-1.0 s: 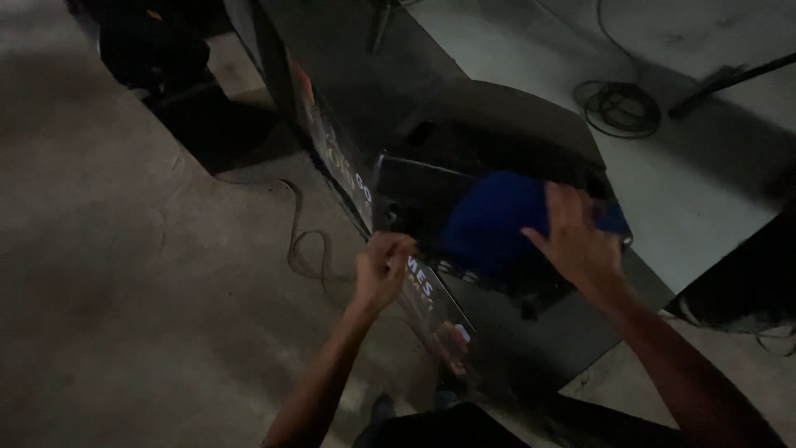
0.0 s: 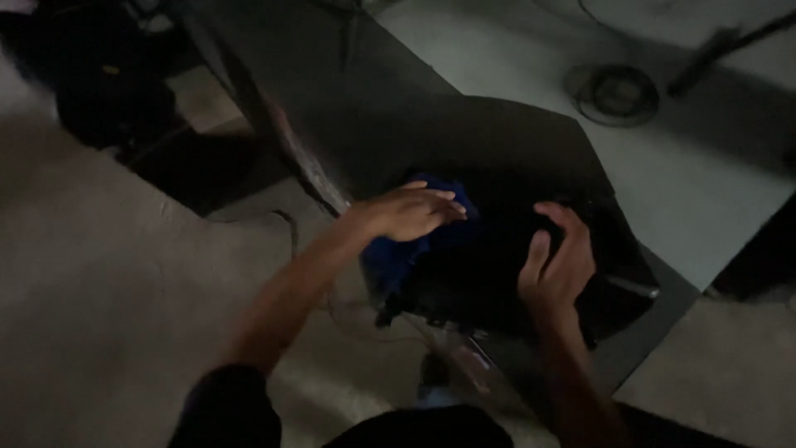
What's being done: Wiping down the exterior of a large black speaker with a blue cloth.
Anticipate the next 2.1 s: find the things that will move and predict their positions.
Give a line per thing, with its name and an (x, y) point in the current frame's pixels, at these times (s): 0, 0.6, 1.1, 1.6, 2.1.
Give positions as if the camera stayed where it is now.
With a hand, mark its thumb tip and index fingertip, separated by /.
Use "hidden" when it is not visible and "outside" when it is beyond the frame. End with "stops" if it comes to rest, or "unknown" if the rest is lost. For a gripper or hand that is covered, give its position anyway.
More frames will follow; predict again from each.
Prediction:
blue cloth: (410, 236) (385, 238) (427, 166) (414, 161) (463, 165)
large black speaker: (510, 230) (500, 210) (507, 195) (505, 207) (497, 196)
left hand: (446, 214)/(455, 216) (462, 247)/(465, 251) (441, 167)/(446, 158) (415, 165)/(420, 168) (463, 169)/(479, 147)
right hand: (536, 226)/(547, 204) (510, 241)/(521, 228) (522, 238)/(538, 221) (531, 268)/(556, 252) (517, 272)/(554, 260)

